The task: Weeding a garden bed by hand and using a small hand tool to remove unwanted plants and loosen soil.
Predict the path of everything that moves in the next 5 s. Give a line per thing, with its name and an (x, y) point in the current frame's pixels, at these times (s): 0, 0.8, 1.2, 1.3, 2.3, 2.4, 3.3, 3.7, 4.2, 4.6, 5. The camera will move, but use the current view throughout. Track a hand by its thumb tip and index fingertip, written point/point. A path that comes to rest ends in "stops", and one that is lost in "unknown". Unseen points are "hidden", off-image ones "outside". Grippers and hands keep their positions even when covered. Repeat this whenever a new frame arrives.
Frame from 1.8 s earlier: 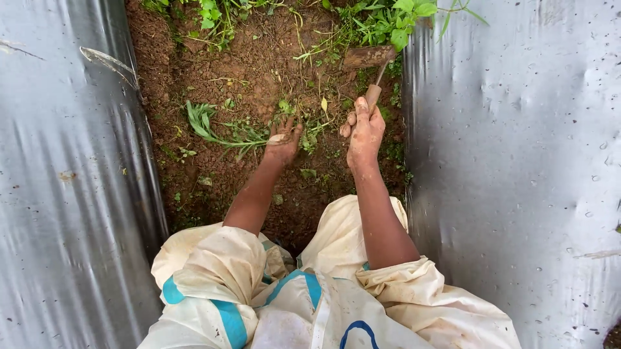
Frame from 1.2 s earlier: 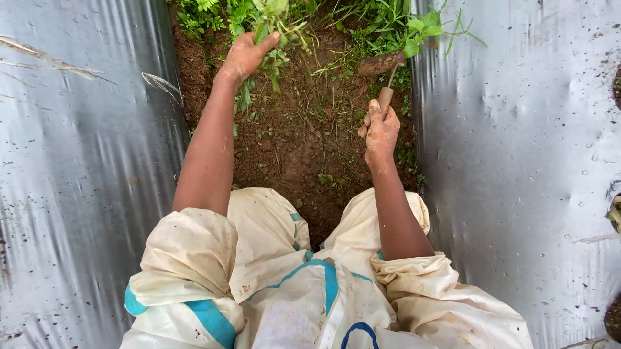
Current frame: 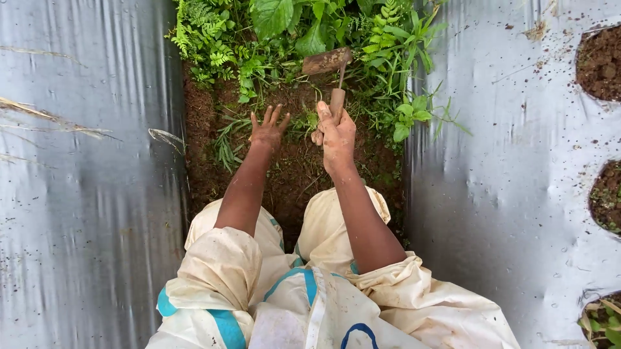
small hand hoe with wooden handle: (340, 85) (379, 62) (489, 125) (495, 124) (372, 106) (375, 102) (380, 115) (372, 113) (367, 106) (351, 103) (359, 108)
light green fern-like weed: (383, 31) (383, 31) (383, 31) (383, 31) (380, 42) (380, 41) (294, 68) (290, 62) (293, 106) (296, 140) hidden
left hand: (273, 141)/(291, 114) (331, 111)/(328, 103) (365, 118)/(349, 99) (366, 115)/(348, 99) (348, 104)/(343, 106) (346, 106)/(342, 108) (315, 150)/(310, 150) (337, 125)/(335, 120) (334, 107)/(331, 102) (349, 107)/(339, 108) (332, 127)/(327, 129)
right hand: (322, 107)/(323, 113) (348, 82)/(341, 83) (438, 115)/(426, 109) (446, 111)/(432, 107) (358, 110)/(350, 122) (358, 108)/(348, 119) (364, 117)/(352, 124) (360, 118)/(349, 127) (356, 113)/(347, 121) (341, 114)/(341, 129) (349, 114)/(347, 128)

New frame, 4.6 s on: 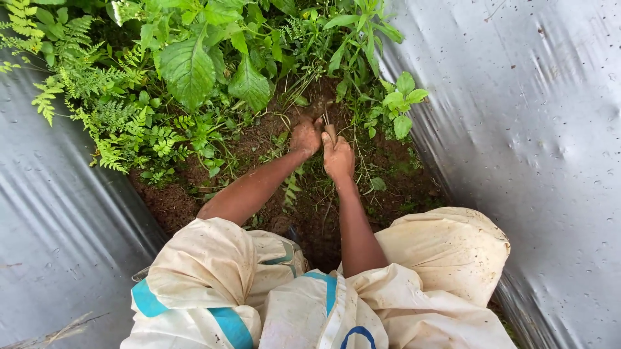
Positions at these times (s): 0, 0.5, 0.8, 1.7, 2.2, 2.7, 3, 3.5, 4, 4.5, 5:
small hand hoe with wooden handle: (326, 118) (338, 118) (325, 123) (339, 129) (335, 132) (304, 146) (307, 132) (309, 135) (308, 146) (358, 114) (342, 129)
light green fern-like weed: (291, 186) hidden hidden (261, 160) (253, 149) hidden hidden hidden hidden hidden hidden
left hand: (324, 118)/(313, 123) (317, 145)/(313, 150) (317, 146)/(314, 151) (316, 162)/(312, 167) (311, 174)/(304, 177) (279, 163)/(269, 166) (274, 167)/(266, 166) (274, 174)/(268, 166) (284, 165)/(276, 150) (295, 164)/(291, 166) (291, 135)/(285, 134)
right hand: (323, 136)/(329, 148) (331, 132)/(336, 144) (325, 136)/(332, 145) (335, 141)/(342, 153) (333, 146)/(338, 155) (308, 157)/(313, 167) (309, 142)/(311, 154) (309, 142)/(311, 154) (312, 150)/(315, 162) (345, 130)/(351, 138) (334, 147)/(344, 155)

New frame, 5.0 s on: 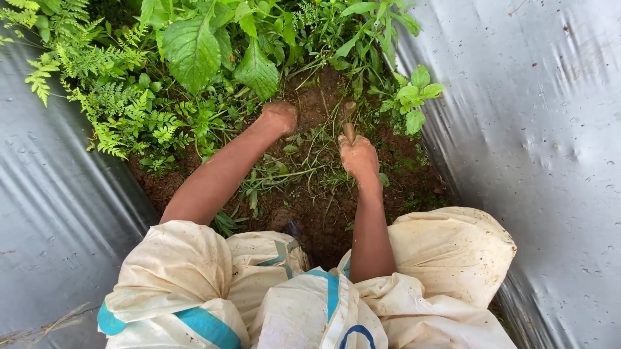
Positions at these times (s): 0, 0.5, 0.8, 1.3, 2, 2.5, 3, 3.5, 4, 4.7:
small hand hoe with wooden handle: (348, 122) (368, 123) (356, 151) (353, 146) (359, 108) (363, 114) (361, 125) (370, 153) (412, 117) (414, 129)
small broad-leaved weed: (416, 96) (416, 96) (416, 96) (416, 96) (416, 96) (416, 96) (416, 96) (393, 124) (369, 119) hidden
left hand: (294, 127)/(288, 125) (362, 90)/(340, 107) (350, 105)/(341, 111) (322, 109)/(318, 112) (322, 156)/(319, 161) (280, 182)/(278, 181) (373, 112)/(365, 93) (391, 107)/(379, 101) (362, 122)/(359, 124) (369, 72)/(367, 101)
right hand: (340, 141)/(349, 149) (357, 142)/(361, 153) (356, 167)/(360, 175) (355, 162)/(359, 172) (355, 129)/(355, 139) (355, 135)/(357, 143) (352, 136)/(348, 146) (373, 169)/(381, 169) (395, 148)/(392, 153) (384, 148)/(380, 149)

